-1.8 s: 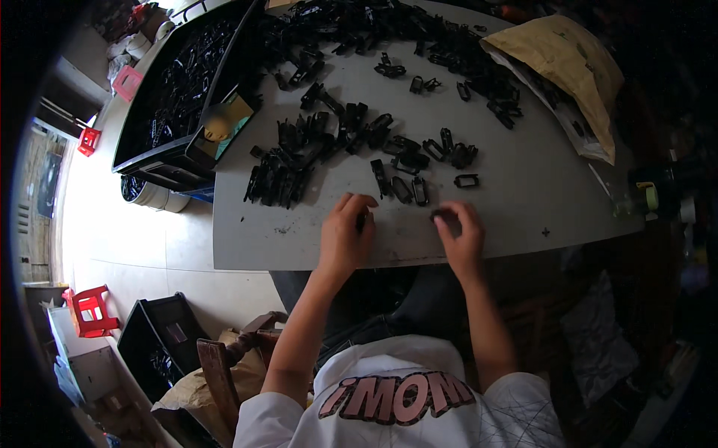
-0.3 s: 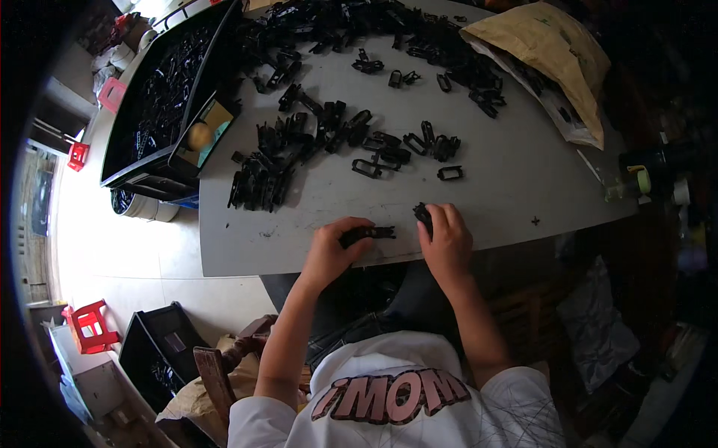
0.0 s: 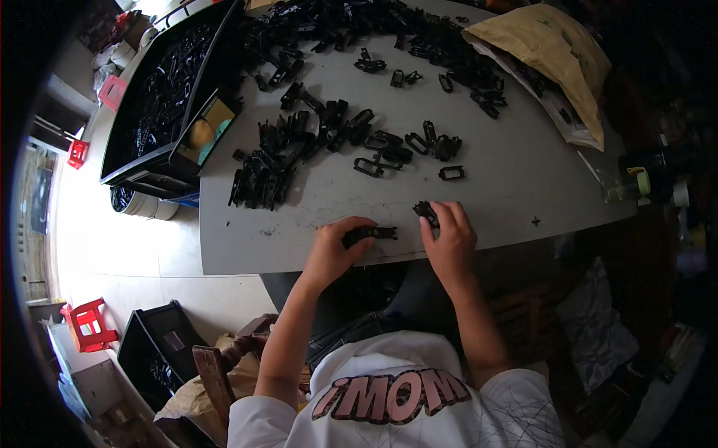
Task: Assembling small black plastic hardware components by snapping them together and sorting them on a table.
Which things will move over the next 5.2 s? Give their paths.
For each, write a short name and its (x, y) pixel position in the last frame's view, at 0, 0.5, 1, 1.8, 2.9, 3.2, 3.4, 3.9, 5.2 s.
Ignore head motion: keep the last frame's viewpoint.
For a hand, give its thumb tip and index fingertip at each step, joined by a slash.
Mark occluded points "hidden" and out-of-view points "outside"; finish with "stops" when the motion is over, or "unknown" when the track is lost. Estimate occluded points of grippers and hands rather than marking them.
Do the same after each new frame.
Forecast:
long black plastic lever: (369, 233) (364, 234) (374, 247) hidden hidden hidden hidden hidden hidden
black plastic frame piece: (426, 213) (396, 235) (404, 249) hidden hidden hidden hidden hidden hidden
small black plastic clip: hidden hidden hidden (472, 151) (407, 226) (407, 226) (407, 226) (409, 221) (409, 220)
black plastic frame piece: (451, 172) (451, 172) (451, 172) (451, 172) (451, 172) (445, 177) (449, 189) (457, 194) (449, 194)
long black plastic lever: hidden hidden hidden hidden hidden hidden hidden (342, 182) (331, 215)
left hand: (369, 243)/(371, 225) (370, 240)/(374, 221) (377, 253)/(386, 225) (371, 227)/(379, 212) (341, 203)/(348, 191) (344, 160)/(345, 144) (344, 161)/(342, 153) (342, 198)/(341, 183) (327, 219)/(329, 213)
right hand: (425, 219)/(434, 206) (396, 241)/(395, 224) (392, 257)/(400, 249) (460, 152)/(464, 145) (436, 200)/(426, 185) (450, 187)/(449, 168) (451, 196)/(450, 177) (411, 224)/(403, 207) (443, 202)/(446, 181)

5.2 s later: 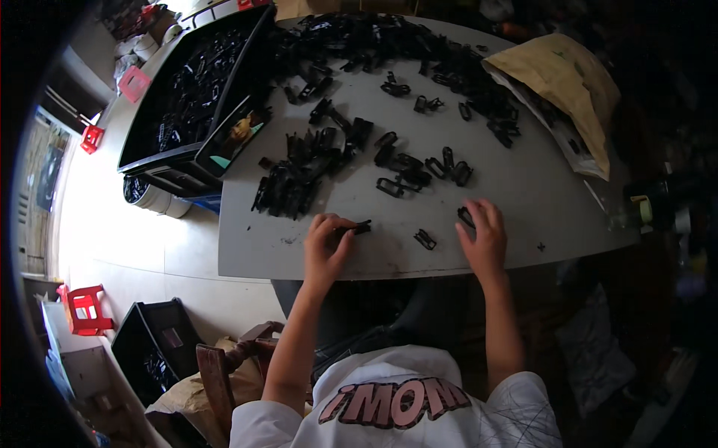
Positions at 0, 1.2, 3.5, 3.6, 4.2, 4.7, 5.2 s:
black plastic frame piece: (466, 217) (453, 241) hidden hidden hidden hidden hidden
long black plastic lever: (353, 228) (379, 242) hidden hidden hidden hidden hidden
small black plastic clip: (434, 104) (434, 104) (434, 104) (434, 104) (436, 224) (383, 190) (415, 200)
black plastic frame piece: (389, 187) (389, 187) (389, 187) (389, 187) (389, 187) (431, 199) (468, 210)
left hand: (350, 233)/(352, 226) (379, 248)/(380, 233) (374, 251)/(383, 241) (374, 255)/(382, 246) (377, 244)/(383, 237) (348, 176)/(346, 168) (357, 222)/(351, 199)
right hand: (459, 224)/(464, 205) (447, 243)/(456, 231) (436, 154)/(447, 136) (434, 127)/(436, 110) (434, 217)/(431, 209) (389, 201)/(393, 193) (460, 214)/(471, 203)

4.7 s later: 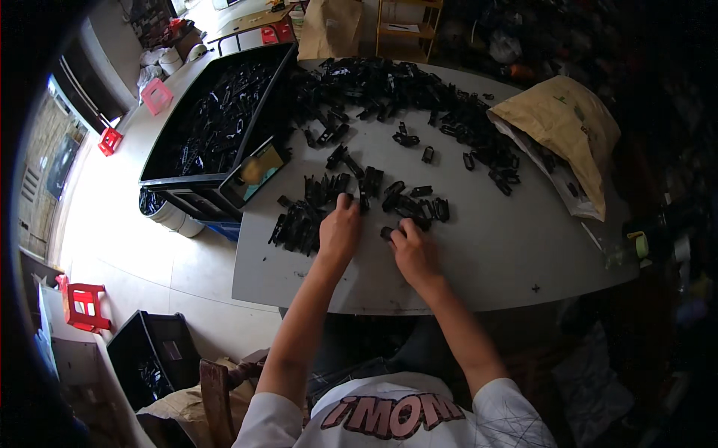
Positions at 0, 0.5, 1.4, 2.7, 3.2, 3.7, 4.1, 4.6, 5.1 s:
small black plastic clip: (387, 233) (415, 243) (415, 243) hidden hidden hidden hidden hidden hidden
black plastic frame piece: (430, 243) (463, 254) (449, 267) hidden (411, 327) hidden hidden hidden hidden
long black plastic lever: hidden (351, 260) (373, 281) (374, 286) (387, 323) hidden hidden hidden hidden
bunch of black plastic parts: hidden hidden hidden hidden hidden hidden (455, 126) (447, 140) (446, 190)
left hand: (355, 218)/(354, 211) (362, 261)/(357, 240) (372, 286)/(370, 270) (381, 285)/(382, 276) (393, 325)/(394, 312) (412, 239)/(413, 200) (424, 235)/(427, 202) (428, 234)/(429, 202) (422, 246)/(427, 224)
right hand: (392, 243)/(395, 236) (456, 257)/(467, 246) (448, 274)/(451, 260) (390, 302)/(389, 285) (403, 331)/(406, 316) (432, 195)/(444, 175) (444, 128)/(455, 113) (435, 130)/(443, 116) (440, 210)/(427, 197)

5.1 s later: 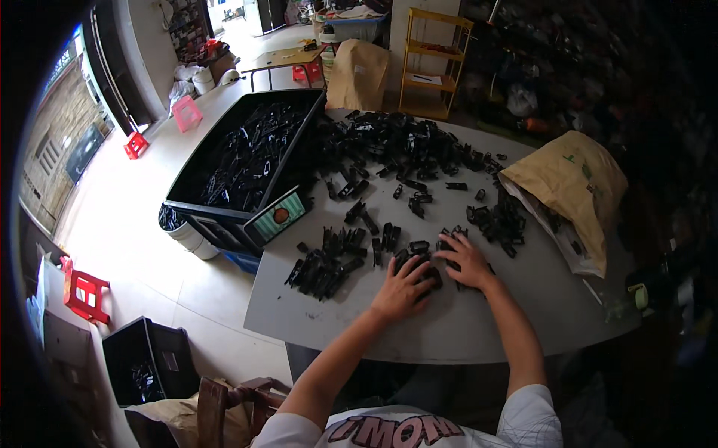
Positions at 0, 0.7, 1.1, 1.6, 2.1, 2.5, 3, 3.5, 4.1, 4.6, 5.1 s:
bunch of black plastic parts: (454, 249) (453, 279) stops
long black plastic lever: hidden (424, 332) (424, 332) (424, 332) (411, 322) (392, 332) (432, 345) (414, 340) (406, 337) (404, 333) (400, 337)
black plastic frame piece: hidden hidden hidden hidden hidden hidden (499, 298) (463, 335) (437, 323) (424, 333) (415, 341)
left hand: (427, 300)/(434, 281) (405, 308)/(410, 296) (410, 338)/(420, 328) (383, 296)/(393, 281) (399, 324)/(403, 310) (398, 331)/(399, 307) (419, 345)/(426, 332) (398, 345)/(404, 332) (398, 344)/(404, 331) (396, 342)/(402, 328) (392, 343)/(402, 328)
right hand: (447, 268)/(436, 254) (470, 284)/(468, 277) (445, 301)/(448, 292) (446, 305)/(446, 299) (429, 321)/(436, 317) (428, 337)/(433, 329) (499, 301)/(502, 295) (460, 338)/(469, 328) (433, 328)/(445, 316) (423, 339)/(428, 325) (415, 347)/(417, 334)

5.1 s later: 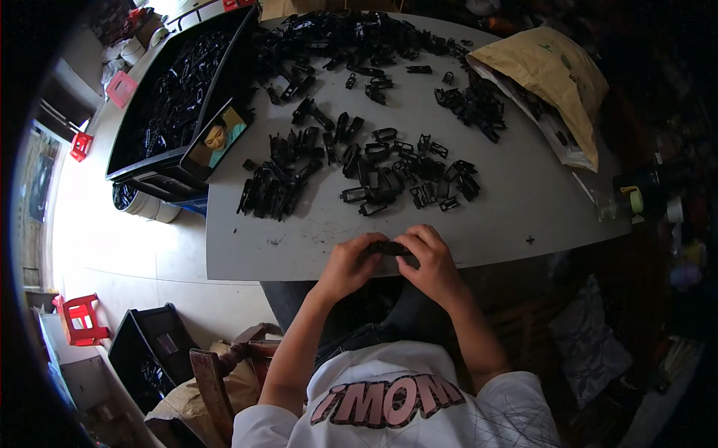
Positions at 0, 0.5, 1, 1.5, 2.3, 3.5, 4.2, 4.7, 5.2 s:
black plastic frame piece: hidden (376, 210) (376, 210) (376, 210) (405, 209) (390, 261) hidden hidden hidden
long black plastic lever: hidden hidden hidden hidden (308, 199) (372, 254) (339, 260) hidden hidden
long black plastic lever: hidden hidden hidden hidden (337, 191) (337, 191) (337, 191) (334, 199) (348, 241)
small black plastic clip: hidden hidden hidden hidden (449, 204) (449, 204) (448, 206) (402, 242) (402, 247)
left hand: (374, 257)/(382, 236) (380, 255)/(386, 234) (370, 242)/(372, 240) (371, 224)/(368, 207) (304, 214)/(300, 205) (378, 260)/(383, 238) (345, 241)/(343, 243) (319, 204)/(331, 188) (343, 251)/(343, 232)
right hand: (402, 257)/(401, 241) (391, 264)/(399, 250) (409, 202)/(419, 199) (418, 238)/(421, 226) (402, 219)/(408, 207) (385, 266)/(390, 250) (448, 213)/(451, 202) (408, 241)/(409, 230) (397, 215)/(404, 205)

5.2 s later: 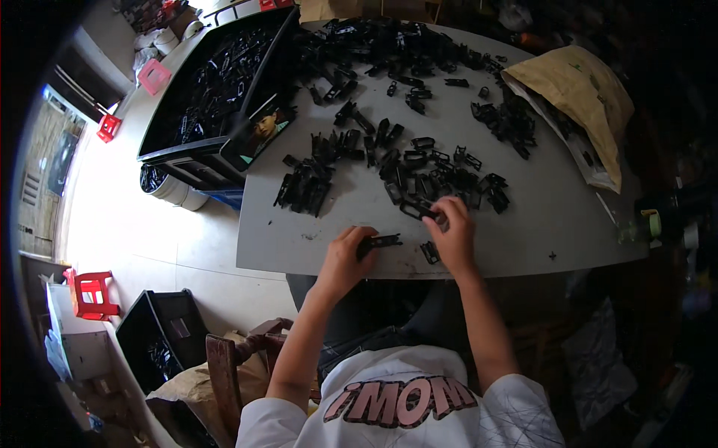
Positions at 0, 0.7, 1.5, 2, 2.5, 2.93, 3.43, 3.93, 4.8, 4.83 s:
long black plastic lever: (379, 242) (388, 250) (385, 256) (392, 276) hidden hidden hidden hidden hidden hidden
black plastic frame piece: (418, 211) (431, 257) (413, 258) (420, 279) hidden hidden hidden hidden hidden hidden
black plastic frame piece: hidden (411, 209) (411, 209) (411, 209) (409, 215) (470, 252) (444, 232) (440, 234) (410, 247) (410, 247)
long black plastic lever: hidden hidden hidden hidden hidden hidden hidden (328, 196) (389, 241) (389, 241)
left hand: (373, 251)/(374, 232) (382, 258)/(385, 240) (388, 267)/(396, 247) (396, 282)/(405, 263) (387, 266)/(395, 256) (446, 216)/(461, 199) (408, 244)/(415, 213) (328, 212)/(322, 198) (389, 237)/(395, 228) (390, 238)/(396, 229)
right hand: (427, 221)/(435, 211) (425, 263)/(440, 247) (415, 267)/(414, 248) (410, 286)/(421, 277) (409, 225)/(410, 205) (467, 254)/(476, 241) (447, 241)/(449, 223) (440, 242)/(445, 224) (411, 257)/(414, 239) (411, 257)/(414, 239)

